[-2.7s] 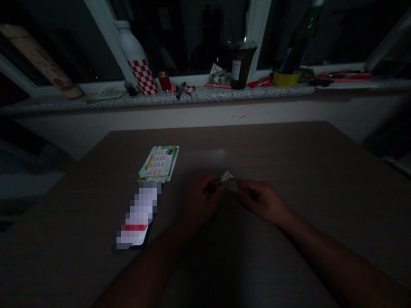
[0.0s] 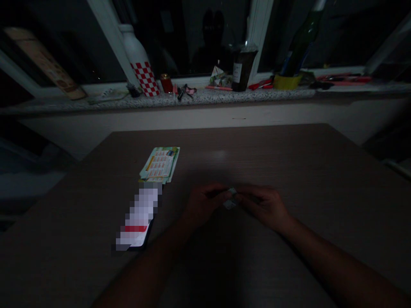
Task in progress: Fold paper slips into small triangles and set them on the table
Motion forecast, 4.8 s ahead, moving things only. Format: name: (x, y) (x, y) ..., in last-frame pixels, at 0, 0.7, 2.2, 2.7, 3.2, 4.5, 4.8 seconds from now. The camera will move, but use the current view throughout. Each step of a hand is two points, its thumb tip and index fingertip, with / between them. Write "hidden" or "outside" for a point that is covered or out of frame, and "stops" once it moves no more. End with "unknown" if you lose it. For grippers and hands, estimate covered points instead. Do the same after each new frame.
small folded printed paper slip: (231, 198) (232, 200) (231, 204) (236, 203) (235, 203) (237, 208) (236, 211)
left hand: (231, 195)/(233, 194) (232, 199)/(232, 199) (233, 199)/(229, 199) (233, 200)/(231, 199) (230, 200)/(231, 202) stops
right hand: (237, 198)/(231, 195) (237, 200)/(232, 198) (237, 198)/(234, 200) (239, 195)/(239, 200) (237, 198)/(237, 202) (240, 201)/(239, 204) (239, 203)/(239, 206)

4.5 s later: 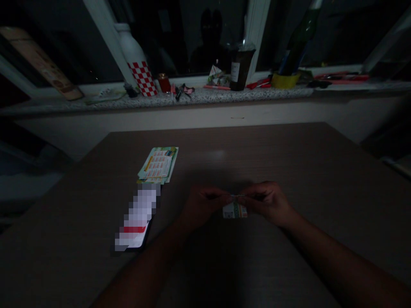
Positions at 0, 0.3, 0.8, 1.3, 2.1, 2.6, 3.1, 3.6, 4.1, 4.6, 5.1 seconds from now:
small folded printed paper slip: (235, 208) (234, 210) (235, 209) (235, 205) (232, 200) (234, 203) (235, 207) (237, 210) (236, 207) (235, 198) (236, 205)
left hand: (232, 199)/(231, 202) (233, 200)/(232, 201) (233, 200)/(231, 201) (231, 201)/(230, 200) (225, 198)/(223, 199) (231, 207)/(232, 205) (234, 212)/(233, 211) (229, 210)/(230, 210) (227, 208)/(227, 203) (229, 201)/(231, 200) (232, 209)/(232, 208)
right hand: (238, 200)/(238, 204) (238, 202)/(237, 206) (239, 202)/(239, 207) (240, 200)/(238, 203) (244, 200)/(241, 198) (240, 209)/(237, 208) (237, 212)/(236, 212) (241, 212)/(244, 214) (244, 205)/(246, 207) (243, 204)/(244, 204) (243, 209)/(243, 209)

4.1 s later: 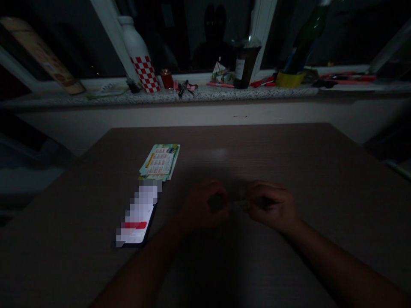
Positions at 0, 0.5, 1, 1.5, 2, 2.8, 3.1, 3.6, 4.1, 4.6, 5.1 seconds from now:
small folded printed paper slip: (238, 205) (237, 197) (238, 204) (236, 200) (233, 197) (237, 200) stops
left hand: (229, 206)/(229, 202) (232, 200)/(234, 198) (234, 208)/(235, 206) (240, 213)/(240, 214) (222, 193)/(221, 195) (233, 198)/(235, 199) (233, 197)/(235, 200) (233, 198)/(234, 199) (232, 197)/(232, 197) (234, 204)/(236, 204) (233, 201)/(232, 203)
right hand: (247, 204)/(248, 206) (246, 203)/(247, 203) (245, 208)/(246, 208) (241, 212)/(243, 213) (253, 196)/(253, 196) (241, 198)/(239, 196) (240, 196)/(237, 197) (242, 192)/(240, 197) (242, 193)/(243, 194) (241, 206)/(242, 205) (247, 205)/(248, 206)

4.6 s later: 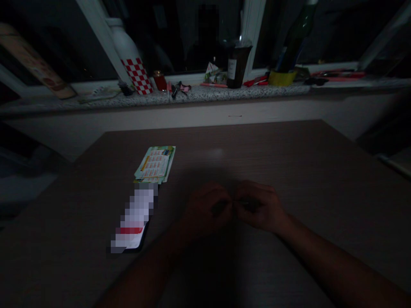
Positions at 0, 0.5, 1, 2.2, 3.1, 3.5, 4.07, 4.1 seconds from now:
small folded printed paper slip: (233, 202) (233, 202) (230, 197) (229, 190) (234, 210) stops
left hand: (230, 204)/(231, 205) (228, 201)/(228, 203) (224, 193)/(222, 189) (227, 194)/(225, 192) (232, 206)/(226, 209) (231, 204)/(227, 205) (234, 200)/(236, 204) (233, 199)/(235, 203)
right hand: (236, 206)/(237, 205) (242, 204)/(243, 206) (241, 191)/(242, 193) (239, 191)/(239, 190) (232, 199)/(229, 201) (236, 194)/(236, 194) (237, 201)/(240, 203) (238, 201)/(240, 202)

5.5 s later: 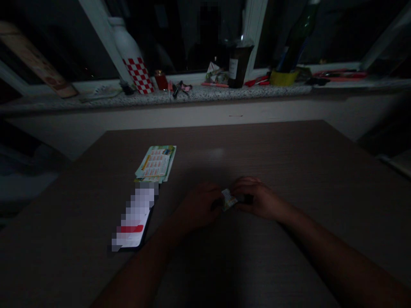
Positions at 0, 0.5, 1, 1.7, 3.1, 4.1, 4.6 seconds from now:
small folded printed paper slip: (229, 199) (228, 200) (226, 200) (226, 200) (229, 188) (233, 191) (232, 194)
left hand: (221, 208)/(226, 203) (225, 207)/(226, 205) (223, 203)/(221, 203) (220, 195)/(215, 198) (221, 189)/(223, 189) (224, 187)/(217, 192) (229, 191)/(227, 187)
right hand: (236, 206)/(230, 198) (236, 205)/(232, 200) (235, 202)/(234, 201) (230, 193)/(235, 198) (238, 187)/(236, 186) (237, 184)/(240, 189) (235, 188)/(239, 191)

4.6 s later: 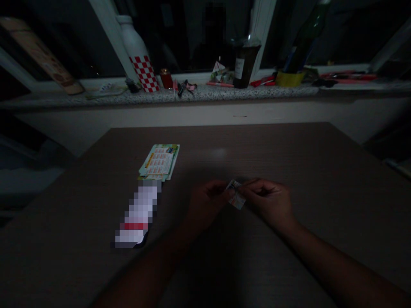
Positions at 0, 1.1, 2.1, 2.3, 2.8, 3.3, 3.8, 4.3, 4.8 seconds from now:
small folded printed paper slip: (236, 194) (234, 195) (236, 195) (236, 195) (236, 194) (237, 194) (237, 193) (231, 197) (228, 192)
left hand: (233, 191)/(231, 187) (231, 192)/(231, 193) (233, 196)/(233, 201) (235, 198)/(233, 200) (234, 197)/(234, 200) (231, 195)/(231, 198) (229, 194)/(230, 198) (224, 194)/(224, 199) (223, 187)/(230, 189)
right hand: (240, 188)/(243, 192) (239, 194)/(237, 180) (235, 195)/(239, 183) (235, 195)/(251, 192) (236, 195)/(258, 194) (237, 193)/(259, 192) (237, 192)/(257, 191) (241, 194)/(236, 179) (242, 194)/(241, 192)

